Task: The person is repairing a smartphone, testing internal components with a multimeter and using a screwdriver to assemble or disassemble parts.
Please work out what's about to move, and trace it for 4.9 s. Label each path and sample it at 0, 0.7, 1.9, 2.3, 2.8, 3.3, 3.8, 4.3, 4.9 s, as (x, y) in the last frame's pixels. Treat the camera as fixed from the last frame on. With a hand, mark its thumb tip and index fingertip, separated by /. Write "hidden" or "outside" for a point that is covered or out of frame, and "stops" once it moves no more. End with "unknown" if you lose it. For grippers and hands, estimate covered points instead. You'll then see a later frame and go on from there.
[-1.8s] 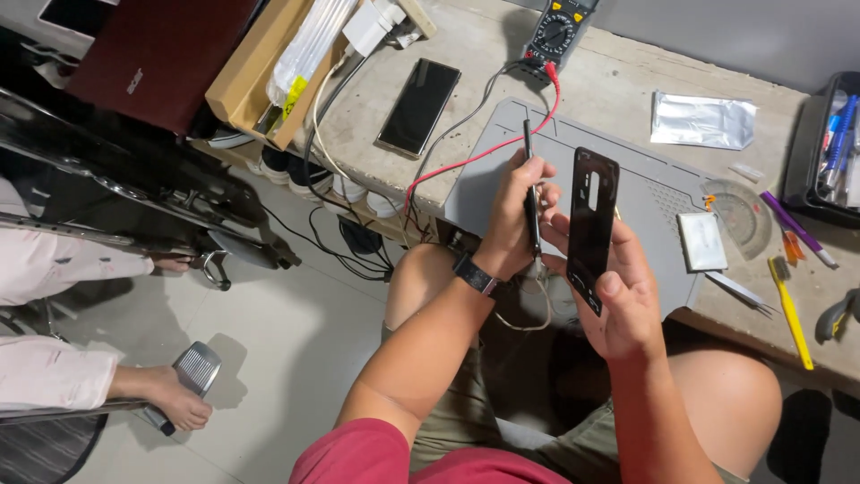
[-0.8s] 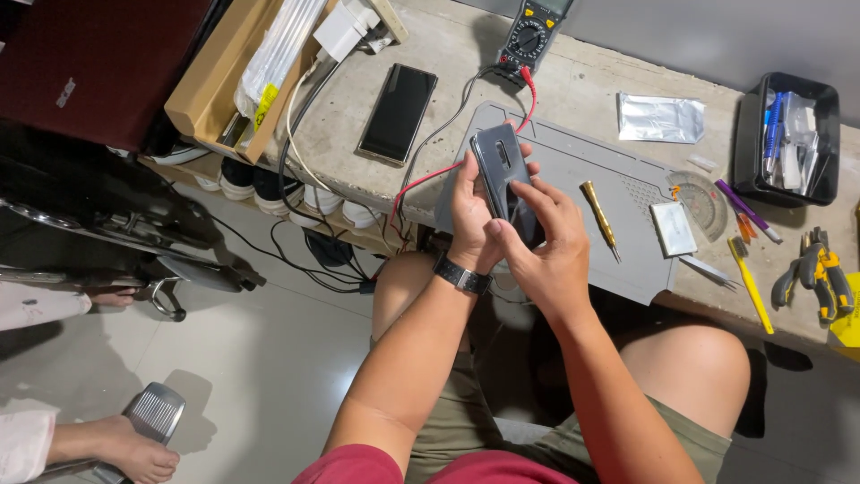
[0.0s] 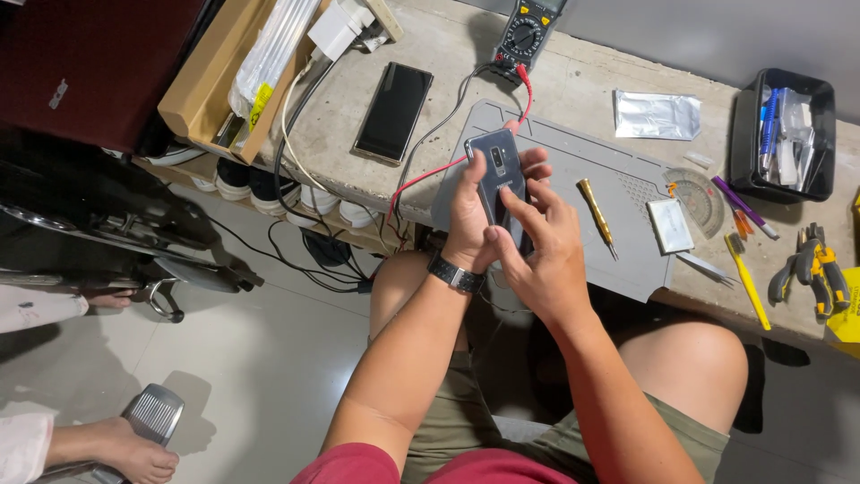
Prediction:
black smartphone under repair: (497, 191) (494, 185) (548, 182) (558, 191) (558, 193) (552, 195) (553, 224) (551, 230) (542, 208)
left hand: (471, 150)/(514, 124) (486, 155)/(501, 141) (523, 169)/(535, 164) (537, 183)/(544, 176) (546, 182)/(552, 173) (541, 168)/(577, 169) (548, 170)/(598, 168) (549, 172)/(597, 167) (519, 152)/(560, 163)
right hand: (492, 228)/(504, 188) (514, 244)/(512, 213) (572, 169)/(577, 139) (583, 144)/(588, 122) (580, 145)/(592, 116) (628, 159)/(609, 110) (651, 99)/(584, 84) (632, 103)/(574, 86) (635, 129)/(561, 118)

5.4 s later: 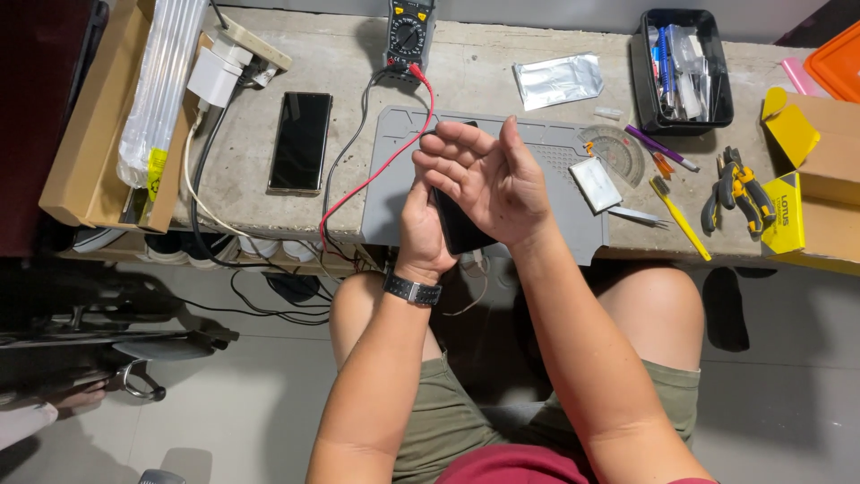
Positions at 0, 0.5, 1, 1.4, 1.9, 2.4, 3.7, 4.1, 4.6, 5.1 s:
black smartphone under repair: (457, 208) (461, 207) (456, 204) (454, 203) (456, 196) (459, 187) (428, 94) (468, 161) (485, 150) (489, 153)
gold precision screwdriver: hidden hidden hidden hidden hidden (520, 187) (535, 199) (553, 201) stops
silver phone battery: (594, 184) (594, 184) (594, 184) (594, 184) (594, 184) (594, 184) (594, 184) (594, 184) (593, 178) (605, 169)
left hand: (422, 148)/(452, 152) (410, 161)/(445, 169) (410, 156)/(443, 163) (413, 160)/(444, 163) (422, 159)/(436, 164) (457, 176)/(453, 151) (409, 94)/(424, 70) (462, 156)/(458, 117) (480, 175)/(444, 124) (471, 176)/(443, 132)
right hand: (515, 120)/(442, 125) (515, 122)/(443, 125) (515, 126)/(445, 125) (516, 128)/(446, 126) (520, 126)/(442, 130) (516, 201)/(511, 187) (526, 199)/(515, 189) (591, 160)/(594, 150) (580, 182)/(600, 155) (582, 169)/(597, 150)

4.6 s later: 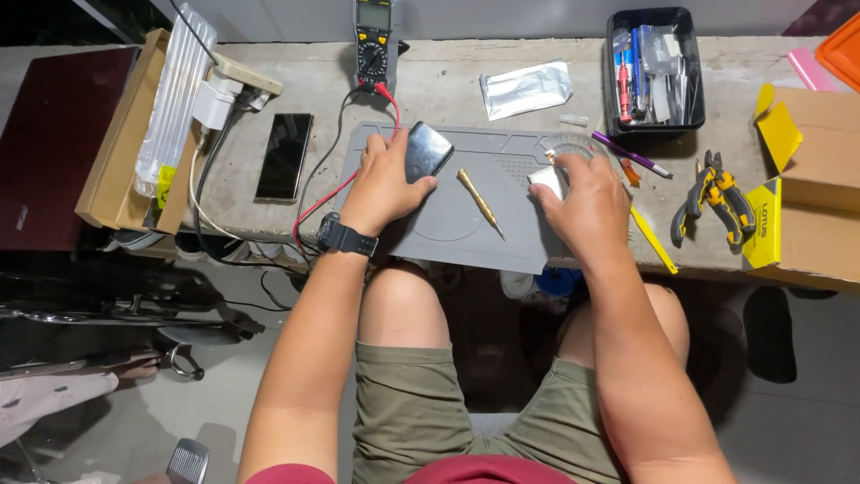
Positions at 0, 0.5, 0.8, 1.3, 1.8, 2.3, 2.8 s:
black smartphone under repair: (419, 159) (423, 162) (400, 175) stops
silver phone battery: (547, 184) (553, 175) (577, 166) (583, 145) (588, 136) (581, 145) (588, 144)
silver foil pouch: (525, 90) (525, 90) (525, 90) (540, 75) (506, 155) (498, 169) (508, 162)
left hand: (434, 182)/(404, 135) (427, 183)/(401, 142) (490, 142)/(477, 91) (531, 105)/(530, 55) (482, 156)/(503, 137) (469, 169)/(492, 138) (500, 170)/(499, 143)
right hand: (538, 189)/(560, 161) (536, 175)/(550, 156) (578, 153)/(600, 143) (594, 141)/(624, 126) (608, 143)/(639, 116) (595, 151)/(616, 128) (599, 152)/(621, 132)

